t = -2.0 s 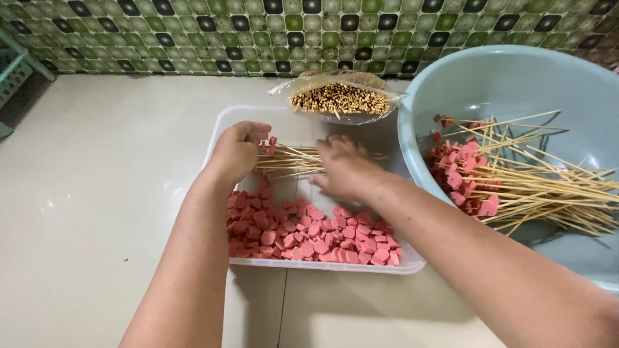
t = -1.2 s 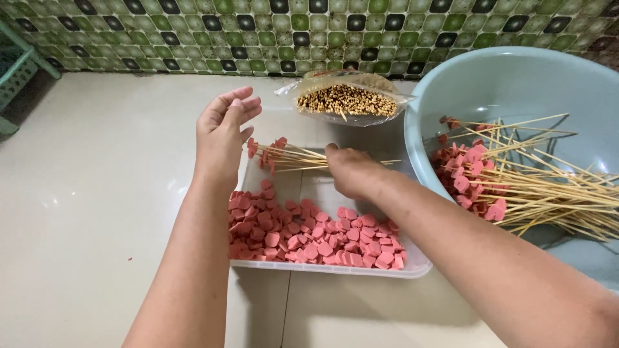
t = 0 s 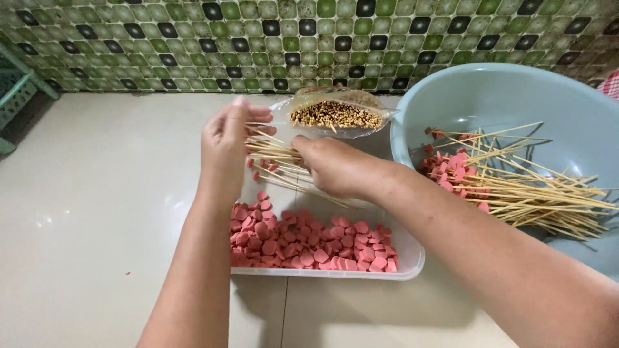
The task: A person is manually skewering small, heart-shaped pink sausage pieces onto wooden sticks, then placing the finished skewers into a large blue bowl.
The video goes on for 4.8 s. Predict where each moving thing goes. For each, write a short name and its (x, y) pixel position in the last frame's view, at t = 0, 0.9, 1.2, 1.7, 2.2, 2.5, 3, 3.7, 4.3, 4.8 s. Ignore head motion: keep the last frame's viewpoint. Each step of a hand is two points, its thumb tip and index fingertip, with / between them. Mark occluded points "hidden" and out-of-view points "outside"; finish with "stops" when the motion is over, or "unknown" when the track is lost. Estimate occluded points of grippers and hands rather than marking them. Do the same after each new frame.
large bunch of sausage skewers: (284, 155) (398, 126) (473, 128) (500, 149) (492, 148) (482, 152) (494, 164) hidden hidden hidden
left hand: (238, 99)/(267, 111) (388, 88)/(392, 104) (463, 104)/(454, 116) (476, 145)/(482, 135) (482, 166)/(464, 152) (486, 161)/(462, 152) (537, 213)/(480, 153) (524, 153)/(506, 145) (352, 175)/(349, 182) (270, 159)/(269, 154)
right hand: (315, 166)/(296, 162) (425, 133)/(428, 152) (489, 136)/(490, 153) (515, 158)/(512, 169) (500, 147)/(495, 136) (485, 139)/(476, 135) (487, 148)/(487, 151) (504, 139)/(506, 155) (389, 137)/(394, 147) (326, 198)/(338, 176)

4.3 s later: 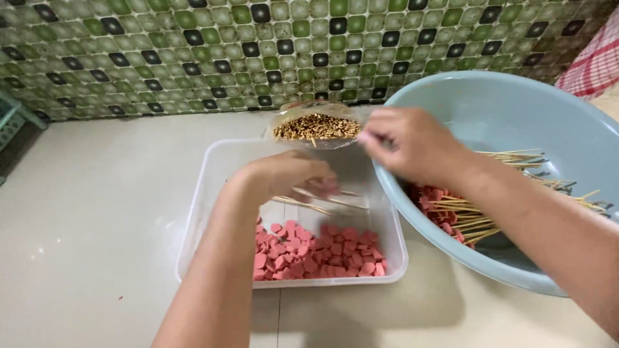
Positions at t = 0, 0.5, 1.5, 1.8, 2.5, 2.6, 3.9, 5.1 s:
small bunch of sausage skewers: (304, 200) (292, 191) (294, 178) (288, 160) (364, 140) (406, 138) hidden hidden
left hand: (332, 177)/(332, 185) (258, 169)/(256, 163) (264, 171)/(254, 174) (251, 137)/(248, 155) (318, 105)/(331, 114) (365, 113)/(369, 119) (370, 193)/(364, 206) (346, 209)/(343, 206)
right hand: (364, 139)/(371, 149) (313, 202)/(323, 181) (334, 181)/(328, 185) (338, 165)/(321, 169) (400, 150)/(423, 167) (427, 150)/(440, 169) (415, 151)/(405, 153) (334, 150)/(335, 149)

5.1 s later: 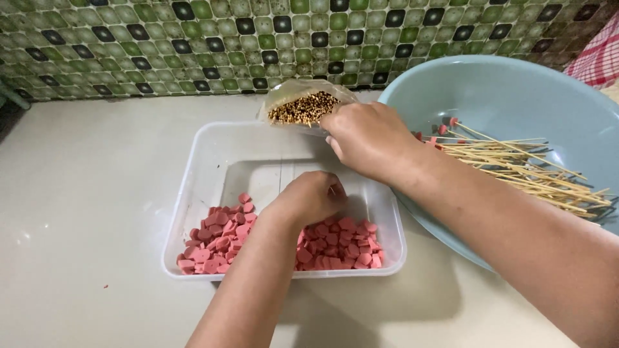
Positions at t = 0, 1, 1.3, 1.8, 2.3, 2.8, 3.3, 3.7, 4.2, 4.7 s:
single wooden skewer: hidden hidden hidden hidden hidden (339, 192) (346, 184) (346, 183) (316, 182) (300, 207)
left hand: (342, 201)/(339, 198) (338, 202)/(337, 196) (336, 199)/(333, 197) (367, 218)/(357, 202) (340, 194)/(342, 187) (312, 126)/(342, 140) (337, 142)/(348, 152) (345, 151)/(350, 161) (316, 238)/(314, 219) (305, 222)/(308, 212)
right hand: (332, 138)/(333, 138) (335, 115)/(332, 124) (336, 113)/(330, 117) (326, 115)/(317, 116) (321, 135)/(324, 131) (346, 204)/(360, 220) (368, 236)/(345, 217) (350, 201)/(333, 165) (342, 198)/(314, 189) (333, 217)/(309, 212)

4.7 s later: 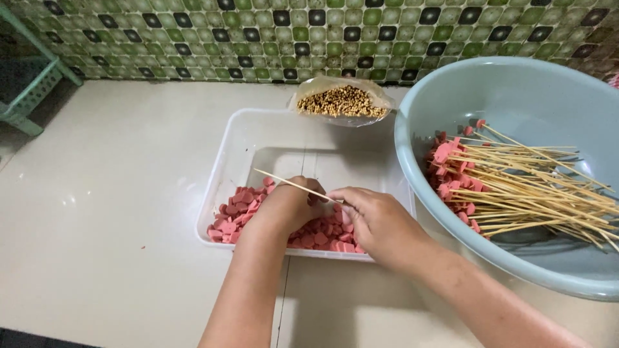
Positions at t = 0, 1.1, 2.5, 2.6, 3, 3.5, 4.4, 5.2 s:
left hand: (322, 209)/(325, 200) (315, 206)/(324, 202) (264, 166)/(267, 150) (264, 165)/(265, 148) (263, 166)/(272, 148) (266, 164)/(274, 148) (272, 156)/(273, 146) (275, 153)/(275, 146)
right hand: (349, 206)/(327, 200) (349, 210)/(325, 205) (366, 208)/(334, 187) (366, 210)/(333, 189) stops

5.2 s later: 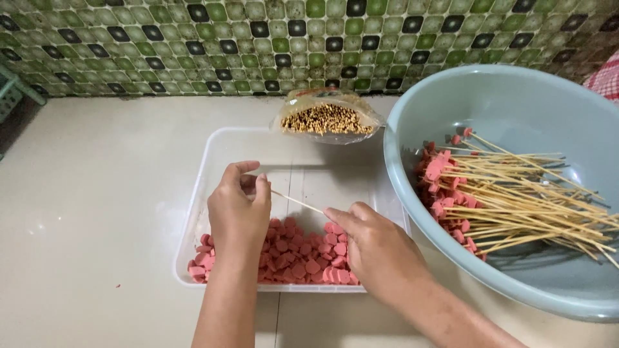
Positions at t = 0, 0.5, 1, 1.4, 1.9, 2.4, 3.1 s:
single wooden skewer: (314, 209) (314, 212) (323, 215) (303, 189) (295, 178) stops
pink sausage piece: (265, 188) (279, 199) (292, 210) (266, 191) (235, 170) stops
left hand: (260, 178)/(259, 169) (253, 183)/(256, 177) (286, 210)/(298, 212) (247, 191)/(268, 186) (323, 145)/(317, 157) (319, 133)/(315, 138) (306, 143)/(320, 144)
right hand: (355, 236)/(329, 210) (356, 237)/(328, 213) (353, 232)/(332, 207) (345, 234)/(332, 206) (338, 232)/(330, 219) (340, 231)/(328, 231) (339, 232)/(334, 234)

